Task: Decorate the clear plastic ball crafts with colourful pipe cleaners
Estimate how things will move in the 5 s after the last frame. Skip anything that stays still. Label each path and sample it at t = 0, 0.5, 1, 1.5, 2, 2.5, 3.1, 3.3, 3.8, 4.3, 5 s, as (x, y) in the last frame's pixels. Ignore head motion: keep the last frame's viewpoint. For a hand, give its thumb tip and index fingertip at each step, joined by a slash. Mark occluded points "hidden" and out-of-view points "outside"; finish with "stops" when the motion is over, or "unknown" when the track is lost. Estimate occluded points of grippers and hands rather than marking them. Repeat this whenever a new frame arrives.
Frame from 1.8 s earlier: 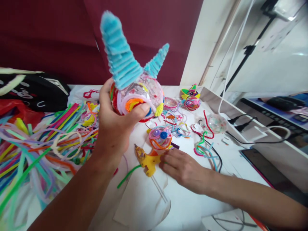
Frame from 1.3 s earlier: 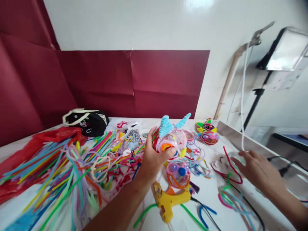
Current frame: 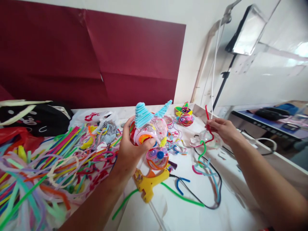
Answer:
decorated clear ball with light blue ears: (150, 130) (152, 132) (151, 131) (151, 131) (152, 130) (138, 123) (131, 120) (124, 115) (124, 118) (143, 128) (146, 133)
red pipe cleaner: (210, 130) (214, 117) (196, 126) (204, 130) (196, 133) (184, 149) (184, 149) (184, 149) (184, 149) (184, 149) hidden
long green pipe cleaner: (165, 185) (165, 185) (165, 185) (165, 185) (165, 185) (165, 185) (119, 207) (121, 201) (148, 156) (180, 122) (162, 125)
left hand: (155, 138)/(138, 118) (157, 140)/(141, 121) (157, 139)/(140, 118) (157, 139)/(140, 117) (158, 141)/(141, 118) (146, 132)/(126, 110) (136, 126)/(118, 105) (129, 124)/(109, 102) (126, 124)/(106, 104) (149, 136)/(128, 115) (155, 144)/(134, 117)
right hand: (205, 121)/(208, 125) (210, 114)/(212, 114) (191, 123)/(195, 123) (197, 123)/(202, 124) (195, 137)/(192, 131) (175, 173)/(169, 176) (126, 201)/(126, 205) (125, 196)/(125, 201) (147, 139)/(148, 140) (166, 128)/(164, 126) (158, 129)/(157, 130)

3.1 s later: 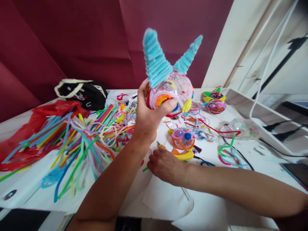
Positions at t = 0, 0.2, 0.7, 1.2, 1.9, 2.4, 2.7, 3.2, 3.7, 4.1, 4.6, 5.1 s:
decorated clear ball with light blue ears: (170, 92) (164, 86) (160, 91) (177, 105) (179, 109) (179, 110) (179, 110) (179, 108) (177, 108) (180, 109) (183, 110) (184, 111)
long green pipe cleaner: (146, 169) (148, 165) (176, 132) (223, 99) (197, 102) (189, 106) (186, 107) (183, 107) (183, 104) (207, 99) (196, 99) (196, 100)
left hand: (179, 97)/(156, 77) (172, 94)/(149, 73) (165, 96)/(143, 77) (184, 112)/(161, 90) (190, 120)/(168, 92) (190, 121)/(168, 93) (192, 121)/(169, 93) (179, 109)/(170, 92) (177, 109)/(167, 94) (175, 108)/(165, 93) (176, 110)/(167, 94) (177, 111)/(170, 94)
right hand: (153, 165)/(153, 168) (153, 161)/(153, 165) (184, 113)/(185, 115) (212, 101)/(210, 99) (199, 104)/(198, 104) (193, 107)/(193, 107) (192, 106)/(192, 107) (191, 105)/(191, 106) (192, 103)/(187, 103) (203, 97)/(203, 99) (200, 96)/(205, 102) (200, 96)/(205, 105)

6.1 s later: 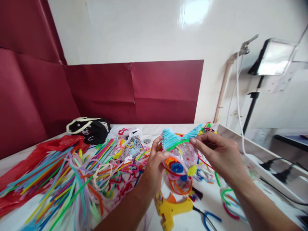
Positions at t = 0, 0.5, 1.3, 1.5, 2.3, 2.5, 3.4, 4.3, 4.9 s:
decorated clear ball with light blue ears: (181, 155) (181, 157) (180, 156) (181, 156) (182, 155) (182, 155) (183, 155) (177, 147) (178, 148)
left hand: (168, 153)/(166, 136) (168, 153)/(165, 136) (166, 151)/(165, 146) (167, 152)/(166, 144) (168, 152)/(168, 143) (168, 152)/(169, 141) (170, 154)/(169, 145) (163, 146)/(164, 145) (164, 147)/(164, 146)
right hand: (192, 140)/(197, 147) (191, 141)/(195, 147) (191, 142)/(197, 147) (191, 144)/(198, 147) (193, 142)/(199, 146) (192, 143)/(199, 146) (192, 142)/(199, 145) (212, 183)/(212, 185) (182, 219)/(172, 209)

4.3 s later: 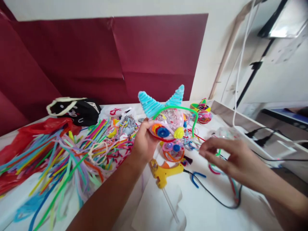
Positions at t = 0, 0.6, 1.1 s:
yellow hot glue gun: (163, 173) (159, 175) (156, 179)
right hand: (201, 151)/(201, 152) (172, 179)/(164, 173) (164, 178)/(160, 171)

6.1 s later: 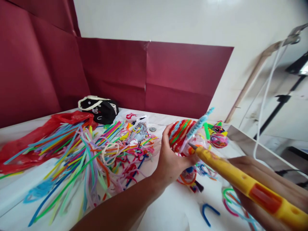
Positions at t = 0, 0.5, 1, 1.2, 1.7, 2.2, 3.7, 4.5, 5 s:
decorated clear ball with light blue ears: (185, 137) (185, 136) (185, 135) (184, 135) (184, 134) (184, 134) (186, 136) (192, 140) (178, 131)
yellow hot glue gun: hidden hidden (236, 182) (236, 182) (239, 182) (238, 184) (245, 182) (263, 189) (236, 204)
long green pipe cleaner: (206, 131) (210, 131) (211, 132) (212, 133) (214, 133) (215, 134) (215, 136) (225, 133) (200, 132)
left hand: (204, 161)/(174, 125) (201, 158)/(172, 125) (201, 158)/(171, 124) (201, 158)/(171, 124) (200, 157)/(170, 123) (199, 157)/(171, 123) (203, 159)/(172, 124) (207, 160)/(178, 128) (187, 140)/(167, 121)

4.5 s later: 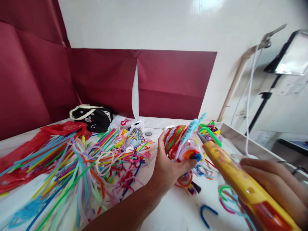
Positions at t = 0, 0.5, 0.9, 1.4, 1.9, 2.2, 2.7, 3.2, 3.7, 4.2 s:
decorated clear ball with light blue ears: (183, 143) (170, 135) (171, 135) (180, 140) (183, 144) (186, 147) (188, 149) (189, 150) (191, 151) (191, 153)
yellow hot glue gun: (243, 186) (223, 203) (211, 212) (196, 224) stops
long green pipe cleaner: (212, 134) (190, 135) (197, 130) (212, 150) (227, 135) (217, 140) (197, 142) (195, 145) (191, 146) (190, 147)
left hand: (197, 161)/(170, 132) (179, 143)/(159, 125) (179, 143)/(159, 125) (188, 152)/(167, 130) (194, 159)/(170, 132) (198, 162)/(175, 133) (199, 166)/(175, 133) (201, 167)/(178, 135) (200, 165)/(178, 135) (200, 164)/(178, 137)

